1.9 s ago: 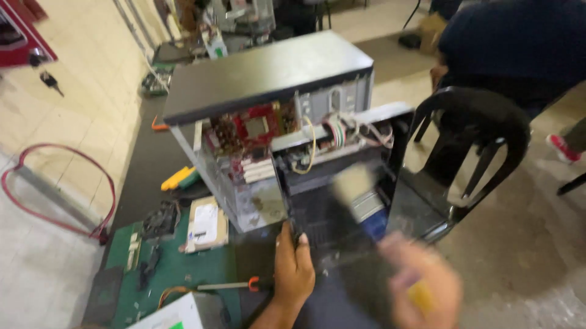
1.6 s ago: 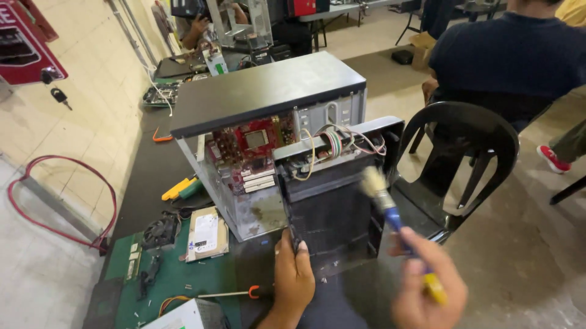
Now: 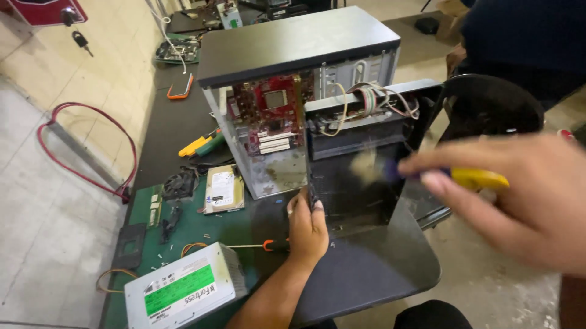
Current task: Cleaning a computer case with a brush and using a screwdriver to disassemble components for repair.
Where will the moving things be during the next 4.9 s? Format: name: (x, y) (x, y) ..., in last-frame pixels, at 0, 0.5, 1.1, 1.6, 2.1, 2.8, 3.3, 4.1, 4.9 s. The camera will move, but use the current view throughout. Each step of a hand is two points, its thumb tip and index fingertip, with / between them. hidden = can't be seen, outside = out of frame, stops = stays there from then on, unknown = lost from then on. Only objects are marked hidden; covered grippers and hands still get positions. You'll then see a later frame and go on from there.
blue and yellow paintbrush: (417, 171) (353, 171) (385, 170) (359, 180) (359, 178) (376, 193) (391, 211) (373, 215) (385, 238)
black computer front panel with wires: (362, 155) (357, 144) (359, 150) (361, 147) (360, 146) (355, 150) (352, 151) (340, 156) (304, 156)
left hand: (315, 205)/(312, 185) (313, 204)/(308, 183) (313, 206)/(315, 189) (314, 206)/(315, 190) (313, 205)/(314, 187) (311, 208)/(313, 183) (304, 206)/(315, 177) (301, 212)/(307, 189) (278, 211)/(282, 181)
right hand: (424, 181)/(396, 170) (356, 170)/(347, 171) (391, 153)/(370, 165) (370, 177)/(353, 174) (366, 175)/(351, 171) (389, 186)/(370, 190) (410, 212)/(390, 208) (381, 218)/(363, 211) (396, 242)/(381, 238)

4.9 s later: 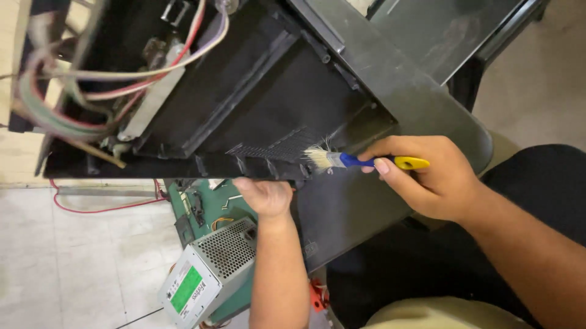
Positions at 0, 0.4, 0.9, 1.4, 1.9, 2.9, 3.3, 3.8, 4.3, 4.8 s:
blue and yellow paintbrush: (363, 161) (337, 182) (309, 183) (308, 177) (316, 186) (283, 179) (281, 165) (252, 197) (233, 178) (285, 132)
black computer front panel with wires: (233, 96) (247, 104) (237, 106) (233, 98) (232, 96) (237, 88) (239, 86) (246, 81) (234, 71) (242, 80)
left hand: (237, 181)/(231, 140) (264, 157)/(240, 141) (258, 159)/(227, 145) (255, 154)/(227, 137) (256, 154)/(229, 136) (234, 180)/(247, 135) (235, 196)/(236, 139) (228, 183)/(240, 128) (238, 150)/(245, 127) (244, 161)/(240, 127)
right hand: (377, 163)/(362, 161) (348, 195)/(334, 182) (311, 189)/(303, 180) (301, 186)/(300, 174) (308, 192)/(316, 187) (278, 189)/(268, 176) (263, 173)/(292, 184) (245, 213)/(243, 196) (207, 191)/(250, 197) (241, 156)/(284, 168)

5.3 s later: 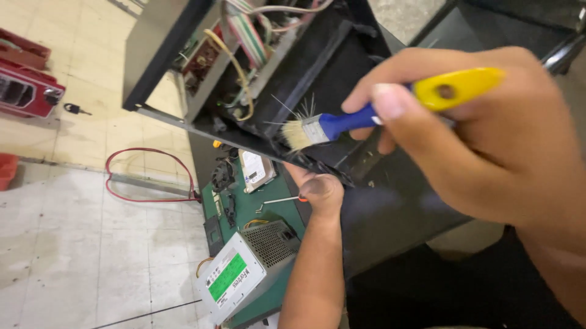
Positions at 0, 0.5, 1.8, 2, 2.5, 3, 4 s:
blue and yellow paintbrush: (371, 116) (338, 142) (408, 46) (413, 87) (393, 94) (392, 80) (406, 106)
black computer front panel with wires: (298, 91) (298, 79) (317, 94) (319, 86) (311, 91) (312, 87) (316, 84)
left hand: (305, 178)/(289, 134) (308, 173)/(287, 136) (311, 159)/(298, 137) (312, 157)/(304, 140) (306, 158)/(304, 141) (308, 158)/(303, 140) (314, 155)/(303, 136)
right hand: (363, 105)/(346, 127) (344, 136)/(332, 144) (383, 49)/(413, 41) (411, 89)/(417, 85) (396, 102)/(399, 88) (394, 91)/(395, 76) (409, 113)/(404, 108)

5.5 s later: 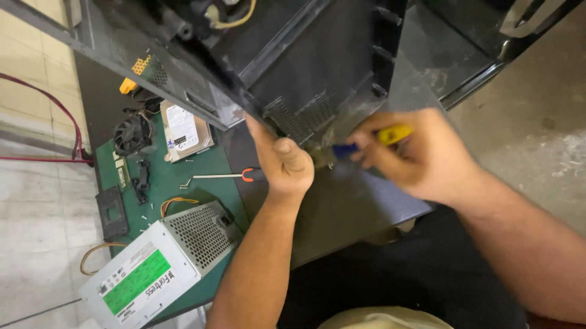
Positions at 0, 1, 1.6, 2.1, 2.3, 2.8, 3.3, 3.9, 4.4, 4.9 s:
blue and yellow paintbrush: (359, 146) (398, 117) (390, 132) (369, 150) (398, 121) (400, 109) (372, 185) (451, 110) (447, 155) (406, 193)
black computer front panel with wires: (298, 55) (310, 56) (317, 56) (320, 51) (304, 49) (299, 48) (305, 53) (304, 55) (285, 45) (286, 51)
left hand: (282, 143)/(252, 91) (299, 157)/(282, 114) (302, 157)/(282, 115) (306, 159)/(282, 118) (304, 155)/(281, 121) (300, 156)/(280, 119) (299, 153)/(279, 112) (300, 154)/(281, 120) (287, 151)/(263, 117) (291, 153)/(263, 109)
right hand: (363, 133)/(358, 139) (398, 126)/(390, 117) (394, 142)/(383, 140) (380, 149)/(369, 141) (400, 133)/(389, 123) (399, 128)/(390, 114) (384, 180)/(367, 174) (465, 123)/(450, 117) (482, 158)/(463, 155) (429, 186)/(417, 186)

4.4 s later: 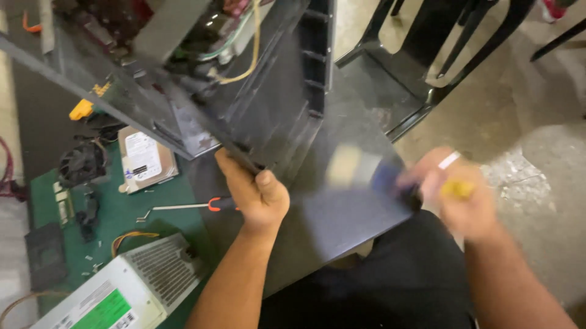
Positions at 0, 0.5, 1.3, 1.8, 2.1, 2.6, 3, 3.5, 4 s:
blue and yellow paintbrush: (398, 179) (368, 213) (342, 167) (333, 164) (325, 200) (330, 191) (339, 157) (339, 161) (380, 101)
black computer front panel with wires: (261, 82) (263, 87) (268, 78) (270, 77) (268, 78) (267, 77) (269, 70) (282, 80) (275, 92)
left hand: (263, 175)/(238, 145) (268, 177)/(239, 137) (267, 172)/(244, 135) (266, 168)/(253, 144) (266, 169)/(252, 143) (265, 170)/(251, 141) (265, 170)/(251, 139) (253, 167)/(245, 132) (238, 158)/(231, 118)
right hand: (425, 180)/(411, 179) (387, 206)/(377, 207) (354, 157)/(346, 156) (343, 164)/(334, 159) (324, 204)/(316, 199) (340, 191)/(336, 188) (352, 162)/(339, 157) (356, 177)/(348, 170) (410, 149)/(384, 141)

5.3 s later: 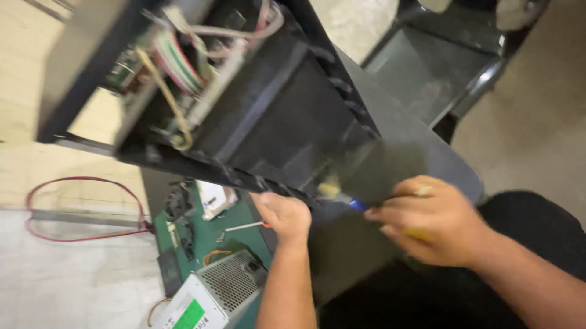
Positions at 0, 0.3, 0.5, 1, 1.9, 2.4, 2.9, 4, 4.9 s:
blue and yellow paintbrush: (371, 211) (426, 183) (418, 185) (398, 182) (339, 173) (481, 162) (335, 214) (356, 29) outside
black computer front panel with wires: (261, 114) (274, 112) (279, 118) (294, 121) (285, 125) (294, 106) (270, 155) (271, 97) (254, 125)
left hand: (264, 198)/(249, 172) (267, 200)/(259, 168) (270, 204)/(257, 168) (277, 201)/(259, 176) (267, 205)/(255, 160) (287, 189)/(275, 170) (312, 232)/(279, 218) (289, 228)/(269, 183) (237, 97)/(131, 48)
right hand: (389, 224)/(373, 210) (456, 158)/(436, 171) (437, 158)/(420, 178) unknown

